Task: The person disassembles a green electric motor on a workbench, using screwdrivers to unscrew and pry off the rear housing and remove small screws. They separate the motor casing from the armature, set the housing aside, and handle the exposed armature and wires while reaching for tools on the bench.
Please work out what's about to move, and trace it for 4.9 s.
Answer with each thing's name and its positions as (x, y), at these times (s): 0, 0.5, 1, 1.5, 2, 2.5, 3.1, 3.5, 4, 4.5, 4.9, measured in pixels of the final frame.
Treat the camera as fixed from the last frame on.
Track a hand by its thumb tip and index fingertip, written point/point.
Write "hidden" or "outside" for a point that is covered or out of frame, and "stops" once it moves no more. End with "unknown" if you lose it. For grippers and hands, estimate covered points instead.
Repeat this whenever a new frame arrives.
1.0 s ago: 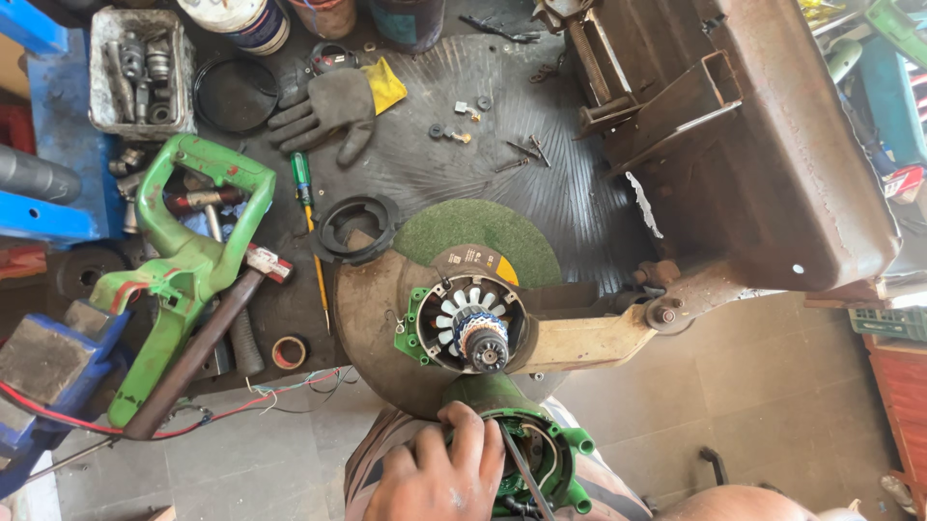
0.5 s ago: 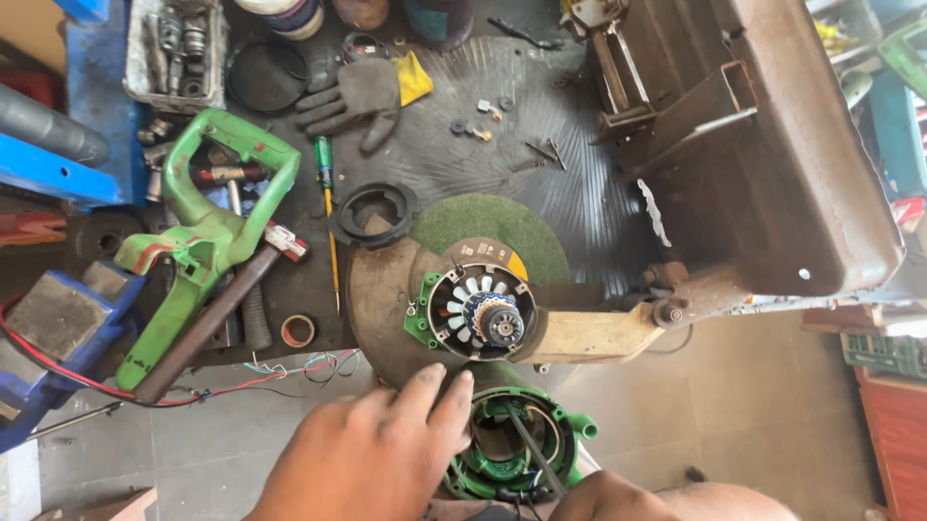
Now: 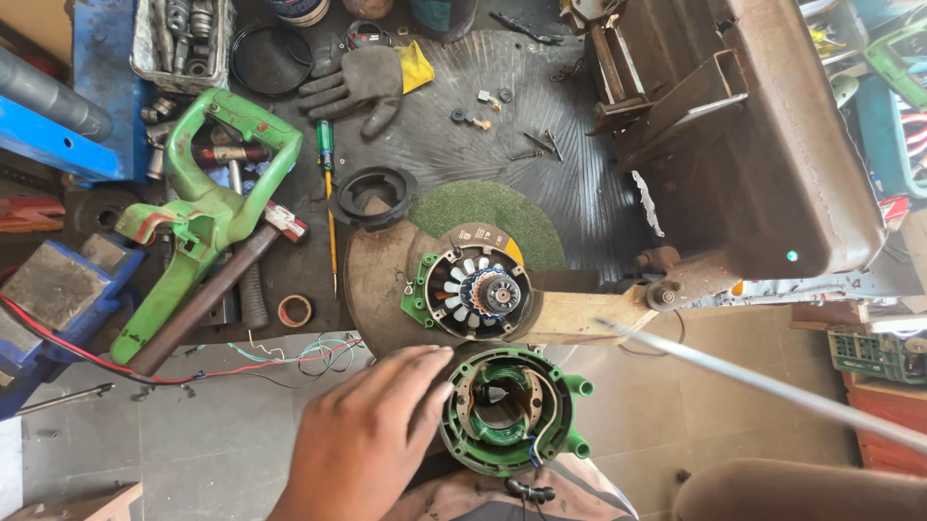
long red-handled screwdriver: (789, 391) (767, 382) (740, 355) (869, 421) (778, 472) (756, 262) (746, 206) stops
small red and white paper packet: hidden hidden hidden (896, 216) (896, 216) (896, 216) (890, 273) (893, 355) (833, 380) (839, 332) (867, 295)
left hand: (439, 389)/(438, 351) (377, 392)/(368, 359) (357, 390)/(354, 368) (447, 440)/(453, 421) (658, 511)/(686, 465) (729, 333)/(730, 313) (855, 316)/(851, 270) (908, 371)/(915, 342) (825, 409)/(837, 395) (846, 348)/(857, 293) (873, 303)/(903, 248)
right hand: outside/(919, 517) (923, 406)/(910, 446) (888, 362)/(880, 414) outside (876, 484)/(863, 457) (886, 256)/(911, 240) (870, 292)/(918, 261) (857, 366)/(907, 342) (830, 407)/(816, 359) (830, 347)/(841, 332) (858, 309)/(860, 295)

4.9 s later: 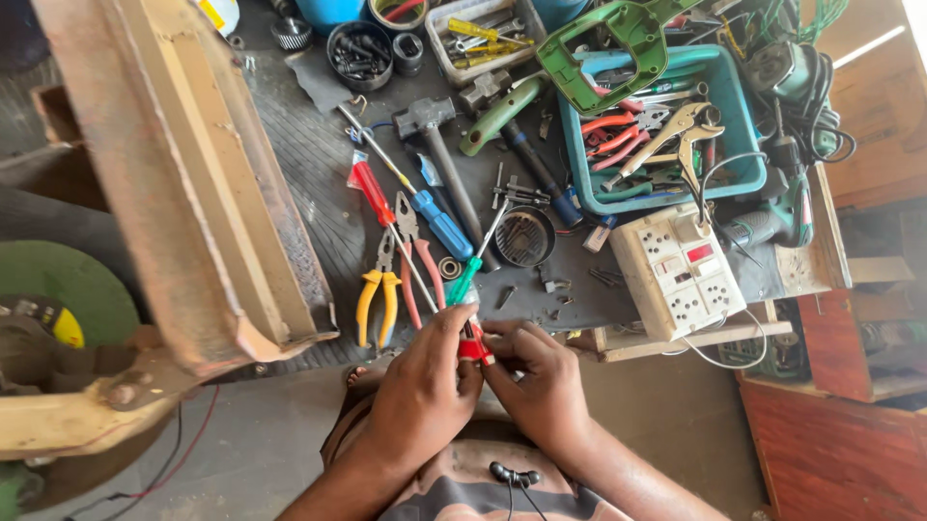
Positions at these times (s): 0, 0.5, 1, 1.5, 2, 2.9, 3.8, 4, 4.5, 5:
small red and white paper packet: (474, 344) (511, 314) (520, 318) (523, 333) (521, 321) (524, 356) (514, 233) stops
small thin blade: hidden hidden hidden hidden hidden hidden (479, 338) (472, 358) (335, 455) outside
left hand: (470, 356)/(470, 293) (495, 314)/(502, 271) (510, 310)/(523, 262) (505, 319)/(516, 279) (506, 313)/(510, 283) (521, 340)/(505, 342) (481, 349)/(480, 337) (456, 366)/(465, 347) (329, 466)/(320, 447) outside
right hand: (487, 358)/(487, 340) (511, 326)/(513, 277) (523, 330)/(518, 288) (520, 337)/(512, 299) (523, 327)/(523, 303) (523, 358)/(523, 347) (501, 339)/(491, 328) (492, 353)/(482, 345) (373, 465)/(343, 458) outside

